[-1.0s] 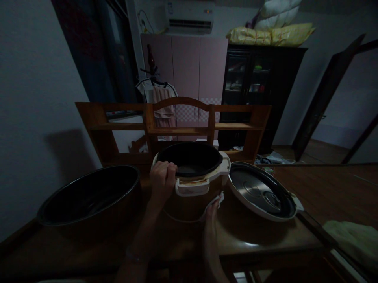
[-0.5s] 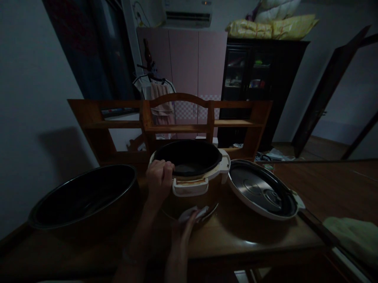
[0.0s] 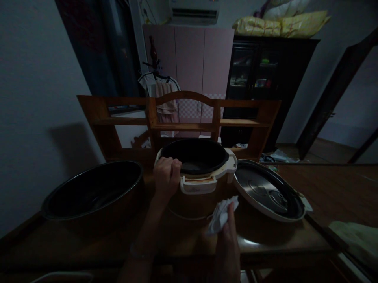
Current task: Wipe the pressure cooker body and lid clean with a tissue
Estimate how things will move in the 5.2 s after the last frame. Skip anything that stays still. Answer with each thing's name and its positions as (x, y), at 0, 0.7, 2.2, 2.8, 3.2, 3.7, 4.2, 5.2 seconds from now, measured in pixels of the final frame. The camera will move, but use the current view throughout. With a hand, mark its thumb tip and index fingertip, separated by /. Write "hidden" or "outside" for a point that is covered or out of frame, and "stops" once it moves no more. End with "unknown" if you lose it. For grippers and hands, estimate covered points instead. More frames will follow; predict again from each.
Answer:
white tissue: (222, 214) (213, 195) (224, 180) (213, 201) (222, 183) (220, 186) (217, 194) (220, 185)
right hand: (212, 220)/(228, 204) (191, 204)/(203, 187) (201, 198)/(222, 180) (195, 219)/(213, 198) (199, 204)/(219, 185) (201, 206)/(217, 185) (200, 210)/(214, 188) (201, 202)/(222, 181)

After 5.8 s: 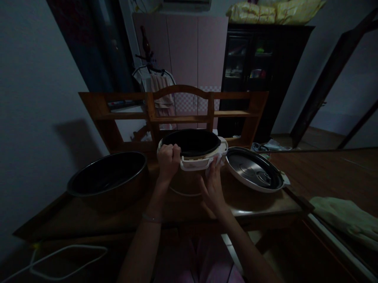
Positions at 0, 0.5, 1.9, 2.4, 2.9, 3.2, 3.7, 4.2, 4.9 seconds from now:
white tissue: (214, 162) (209, 175) (206, 191) (226, 200) (209, 191) (216, 185) (222, 170) (226, 175) (212, 172)
right hand: (199, 176)/(215, 159) (195, 188)/(209, 171) (197, 203)/(210, 187) (223, 204)/(230, 191) (205, 204)/(212, 184) (209, 196)/(219, 180) (210, 186)/(220, 171) (218, 188)/(227, 170) (202, 188)/(216, 169)

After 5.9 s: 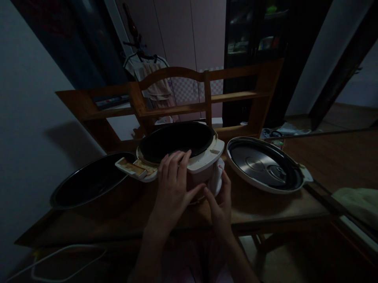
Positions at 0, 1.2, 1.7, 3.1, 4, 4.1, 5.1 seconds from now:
white tissue: (217, 176) (228, 178) (205, 181) (206, 178) (207, 182) (207, 183) (210, 197)
left hand: (202, 179)/(191, 152) (199, 174)/(189, 152) (189, 175)/(191, 152) (184, 173)/(189, 153) (190, 173)/(198, 159) (190, 173)/(198, 160) (161, 215)/(175, 193)
right hand: (208, 187)/(221, 169) (216, 192)/(241, 172) (194, 201)/(208, 178) (187, 202)/(206, 180) unknown

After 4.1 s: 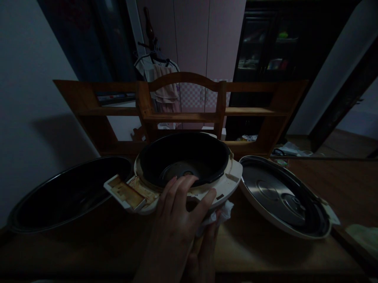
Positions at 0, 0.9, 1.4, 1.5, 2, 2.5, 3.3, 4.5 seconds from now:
white tissue: (217, 215) (222, 239) (224, 249) (224, 251) (226, 266) (221, 268) (215, 236) (183, 223)
left hand: (200, 204)/(213, 189) (157, 274)/(181, 237) outside/(191, 275) outside/(192, 272) outside/(232, 272) outside (151, 237)/(154, 223) (158, 240)/(156, 222)
right hand: (189, 253)/(213, 223) (221, 274)/(230, 229) unknown

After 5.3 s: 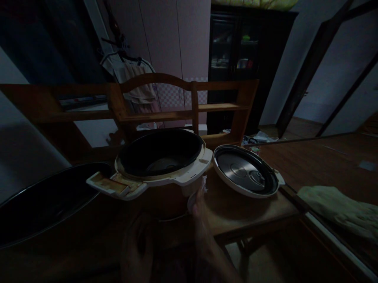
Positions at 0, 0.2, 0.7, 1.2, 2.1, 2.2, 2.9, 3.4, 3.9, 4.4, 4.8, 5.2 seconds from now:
white tissue: (198, 193) (205, 177) (203, 184) (200, 191) (165, 239) (170, 219) (197, 226) (214, 230) (213, 204) (187, 203) (182, 204) (202, 180)
right hand: (196, 205)/(202, 183) (206, 187)/(209, 171) (207, 175)/(209, 162) (201, 196)/(208, 181) outside/(159, 237) (157, 254)/(160, 229) (171, 246)/(159, 227) (215, 249)/(217, 219) (213, 221)/(219, 193) (167, 223)/(188, 194) (161, 235)/(188, 203) (195, 191)/(203, 175)

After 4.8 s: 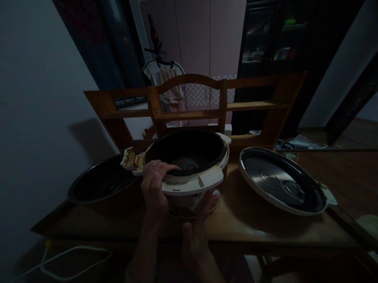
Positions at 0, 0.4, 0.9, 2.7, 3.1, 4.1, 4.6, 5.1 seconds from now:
white tissue: (206, 200) (227, 181) (216, 183) hidden (223, 188) (217, 194) (212, 204) (231, 173)
left hand: (157, 174)/(179, 171) (158, 175)/(179, 170) (159, 174)/(179, 171) (161, 174)/(179, 171) (161, 173)/(179, 171) (161, 174)/(179, 171) (162, 173)/(178, 171) (165, 170)/(178, 172)
right hand: (185, 225)/(212, 201) (219, 191)/(228, 176) (216, 202)/(207, 180) unknown

